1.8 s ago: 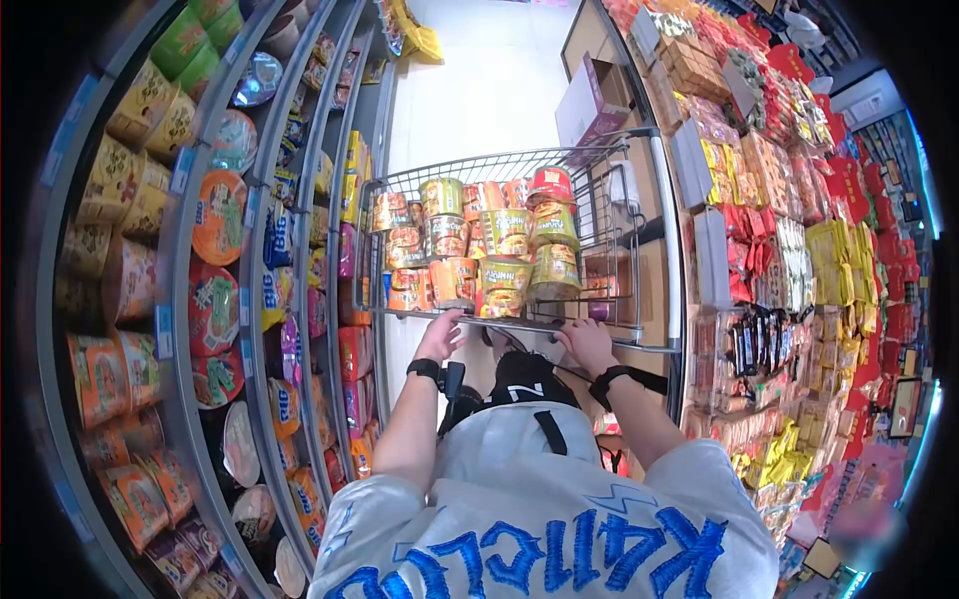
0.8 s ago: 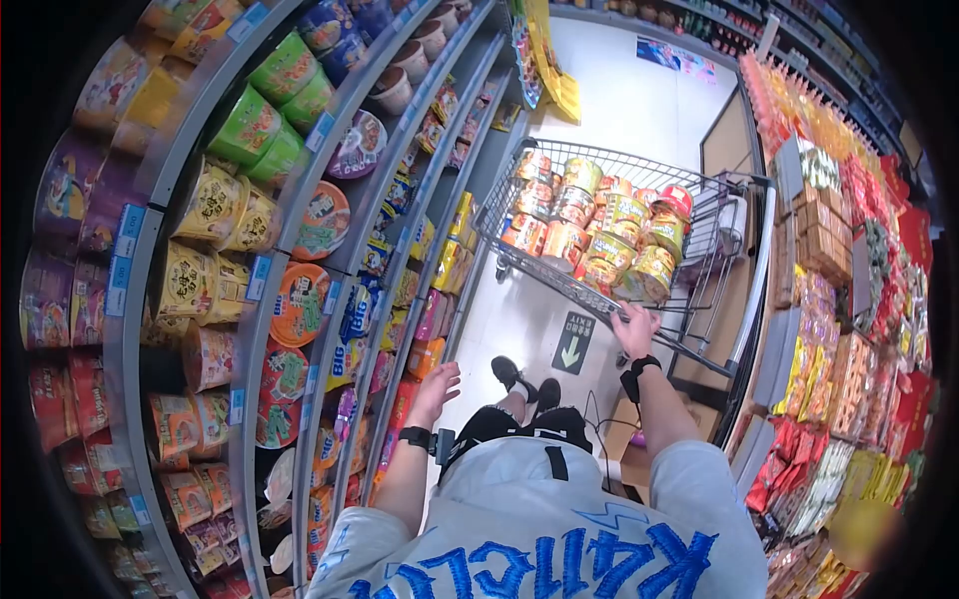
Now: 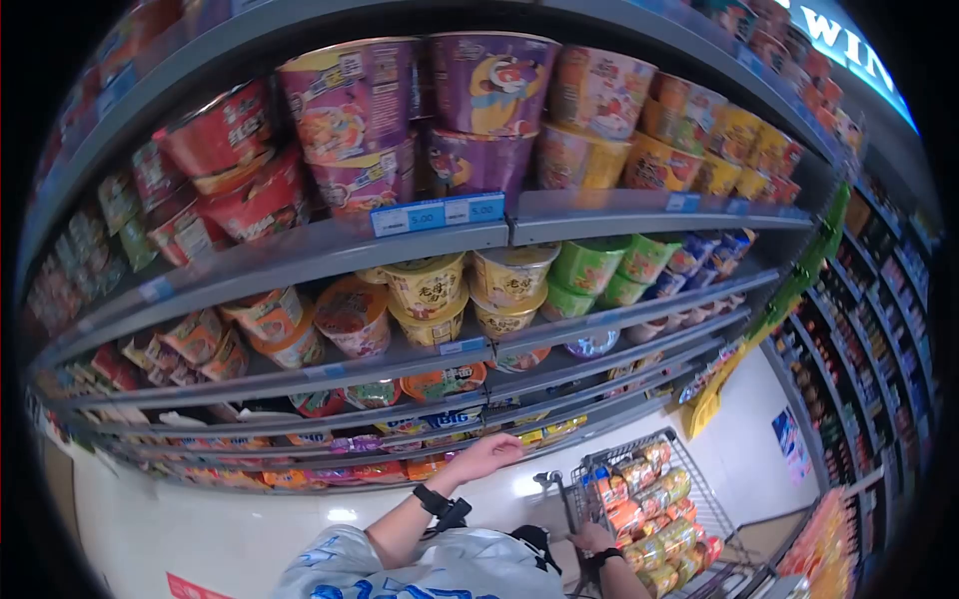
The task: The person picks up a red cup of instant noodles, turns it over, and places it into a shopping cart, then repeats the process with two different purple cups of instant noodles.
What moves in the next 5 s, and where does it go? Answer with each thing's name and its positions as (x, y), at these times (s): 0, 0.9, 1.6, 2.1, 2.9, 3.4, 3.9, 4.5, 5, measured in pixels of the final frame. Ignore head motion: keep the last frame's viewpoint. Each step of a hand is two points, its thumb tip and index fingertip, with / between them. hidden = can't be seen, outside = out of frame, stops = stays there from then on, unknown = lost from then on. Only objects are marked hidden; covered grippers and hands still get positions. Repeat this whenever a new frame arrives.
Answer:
wire shopping cart: (659, 524) (370, 586) stops
red instant noodle cup: (189, 234) (189, 234) (176, 232) (158, 214) (134, 227) (123, 294) (193, 353) (264, 376) (289, 396)
left hand: (517, 453)/(519, 444) (191, 331)/(170, 307) (154, 248)/(147, 248) (149, 229)/(128, 208) (116, 261)/(110, 231) (123, 342)/(90, 310) (184, 444)/(141, 390) (218, 432)/(216, 371) (228, 445)/(230, 388)
right hand: (567, 538)/(582, 534) (270, 378)/(257, 343) (168, 301)/(202, 235) (152, 282)/(179, 210) (135, 310)/(134, 221) (149, 373)/(126, 283) (214, 444)/(229, 342) (257, 448)/(312, 358) (352, 425)/(320, 384)

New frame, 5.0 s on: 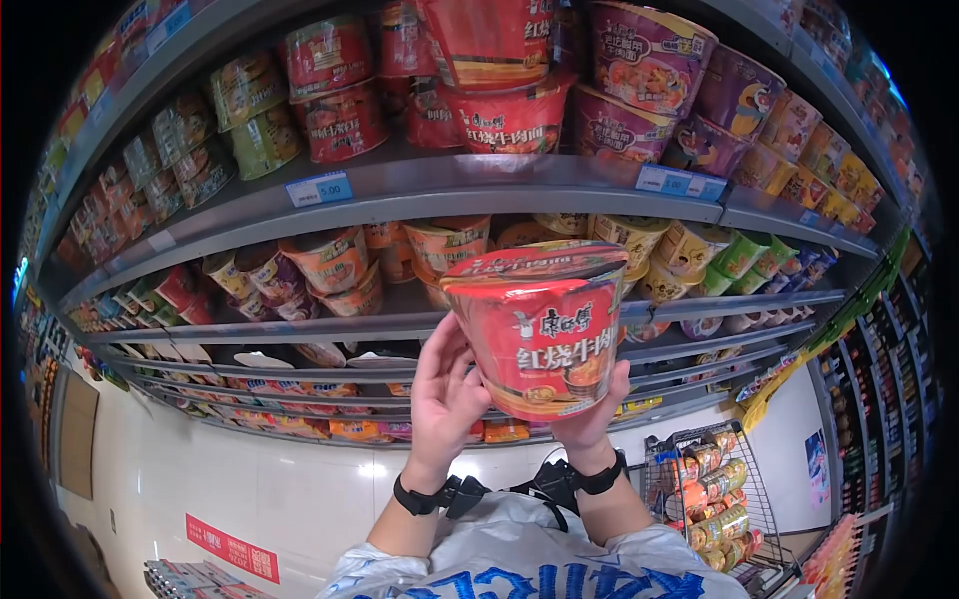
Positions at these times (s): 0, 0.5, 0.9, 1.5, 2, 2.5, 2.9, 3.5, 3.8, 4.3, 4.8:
red instant noodle cup: (539, 329) (496, 322) (508, 324) (488, 320) (496, 335) (483, 326) (508, 331) (498, 346) (523, 348) (507, 349) (521, 342)
left hand: (483, 387)/(451, 317) (471, 384)/(467, 324) (448, 363)/(444, 317) (453, 367)/(439, 314) (468, 391)/(436, 316) (456, 384)/(421, 315) (461, 374)/(436, 315) (435, 394)/(413, 329) (470, 387)/(451, 328) (465, 376)/(441, 327) (478, 391)/(442, 337)
right hand: (627, 360)/(571, 320) (562, 367)/(568, 317) (566, 375)/(575, 309) (559, 363)/(570, 315) (554, 383)/(557, 312) (544, 360)/(562, 314) (574, 354)/(571, 321) (562, 384)/(558, 318) (600, 374)/(573, 323) (570, 374)/(578, 329) (569, 397)/(582, 327)

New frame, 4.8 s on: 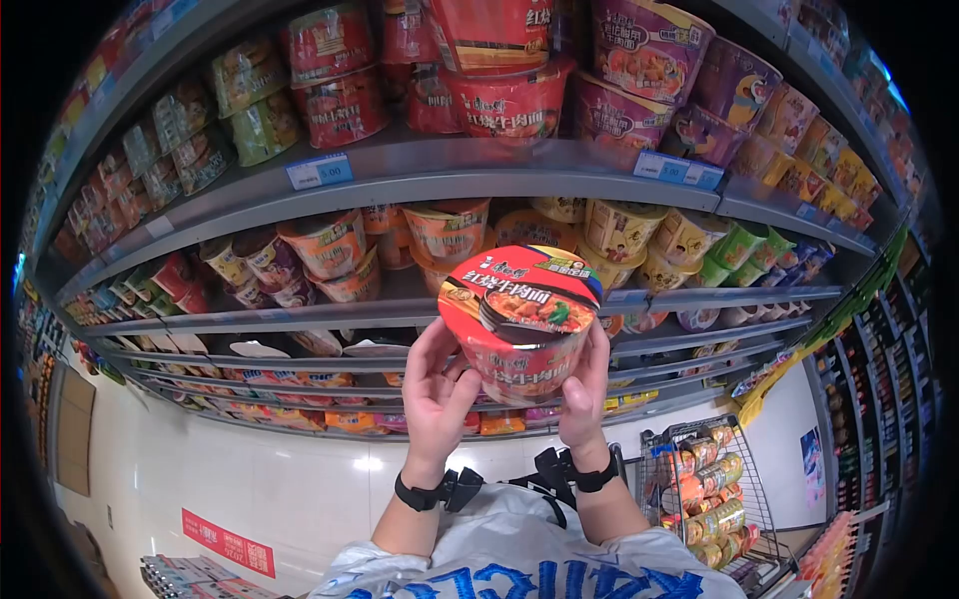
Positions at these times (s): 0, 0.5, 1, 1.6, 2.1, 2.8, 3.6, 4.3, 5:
red instant noodle cup: (520, 322) (525, 327) (488, 317) (480, 315) (541, 312) (738, 378) (790, 477) (768, 498) (757, 505)
left hand: (477, 372)/(441, 317) (469, 384)/(438, 326) (412, 342)/(425, 300) (406, 350)/(422, 314) (479, 343)/(487, 317) (719, 377)/(709, 362) (785, 471)/(783, 461) (763, 498)/(761, 487) (750, 501)/(746, 497)
right hand: (569, 378)/(581, 310) (559, 379)/(592, 327) (545, 376)/(551, 313) (536, 359)/(542, 305) (587, 363)/(593, 319) (730, 420)/(750, 397) (783, 493)/(787, 496) (760, 509)/(760, 518) (748, 513)/(750, 523)

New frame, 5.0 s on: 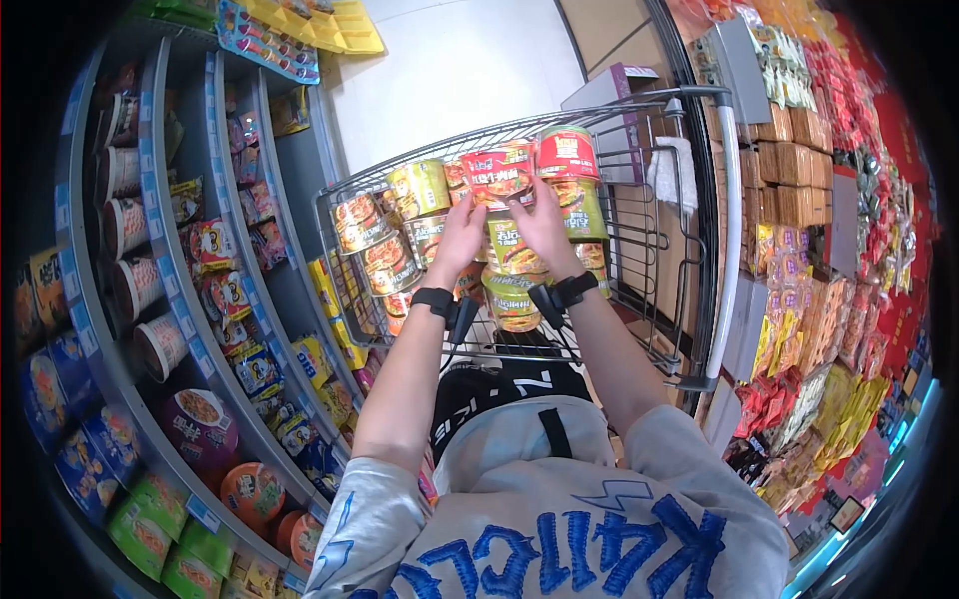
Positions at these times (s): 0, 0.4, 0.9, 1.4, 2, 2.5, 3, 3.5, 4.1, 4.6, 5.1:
left hand: (482, 207)/(473, 192) (429, 302)/(430, 292) (364, 478)/(359, 461) outside/(344, 593) outside outside outside outside outside outside outside
right hand: (511, 203)/(537, 179) (456, 285)/(464, 242) (340, 478)/(318, 448) outside/(342, 594) outside outside outside outside outside outside outside

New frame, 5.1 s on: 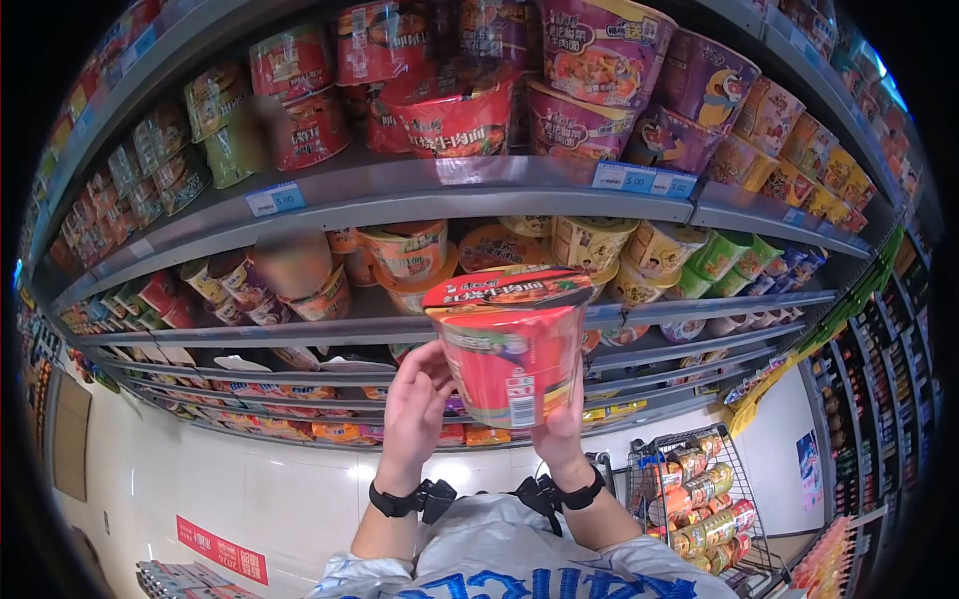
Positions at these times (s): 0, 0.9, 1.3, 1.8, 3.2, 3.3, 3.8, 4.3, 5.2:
red instant noodle cup: (509, 346) (497, 339) (492, 357) (510, 343) (486, 352) (483, 347) (484, 351) (476, 335) (470, 332)
left hand: (435, 384)/(442, 335) (430, 366)/(435, 335) (447, 399)/(453, 345) (439, 371)/(457, 335) (444, 393)/(456, 346) (446, 390)/(452, 345) (437, 387)/(439, 339) (438, 372)/(427, 338) (442, 368)/(391, 318)
right hand: (559, 414)/(553, 333) (533, 380)/(563, 315) (571, 375)/(555, 322) (574, 371)/(576, 328) (543, 394)/(545, 330) (540, 386)/(551, 327) (545, 410)/(542, 331) (527, 379)/(540, 330) (532, 394)/(535, 340)

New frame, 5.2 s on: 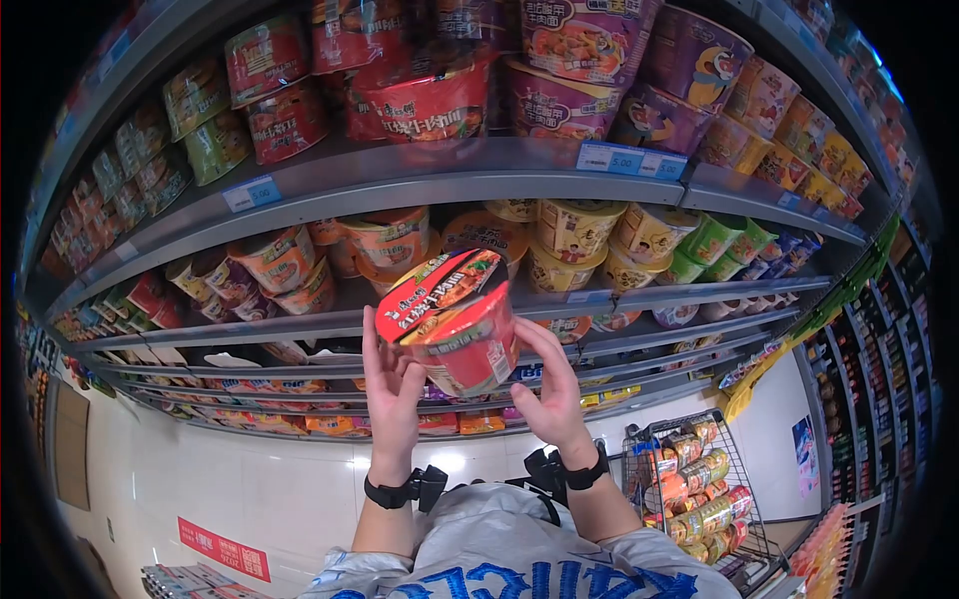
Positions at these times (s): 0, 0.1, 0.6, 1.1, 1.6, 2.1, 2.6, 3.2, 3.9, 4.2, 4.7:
red instant noodle cup: (451, 322) (454, 332) (477, 338) (502, 324) (666, 348) (755, 418) (742, 470) (705, 484) (696, 493) (706, 483) (702, 483)
left hand: (421, 360)/(371, 310) (411, 356)/(376, 311) (397, 346)/(417, 329) (435, 340)/(434, 312) (641, 359)/(619, 311) (752, 407)/(741, 395) (746, 460)/(739, 438) (717, 487)/(709, 460) (700, 493)/(700, 469) (704, 464)/(695, 463) (681, 484)/(683, 473)
right hand: (517, 385)/(518, 329) (517, 386)/(516, 330) (535, 356)/(535, 319) (559, 355)/(565, 315) (672, 402)/(694, 368) (748, 454)/(759, 439) (740, 492)/(741, 492) (700, 502)/(692, 510) (688, 503)/(686, 503) (714, 491)/(706, 495) (704, 495)/(722, 479)

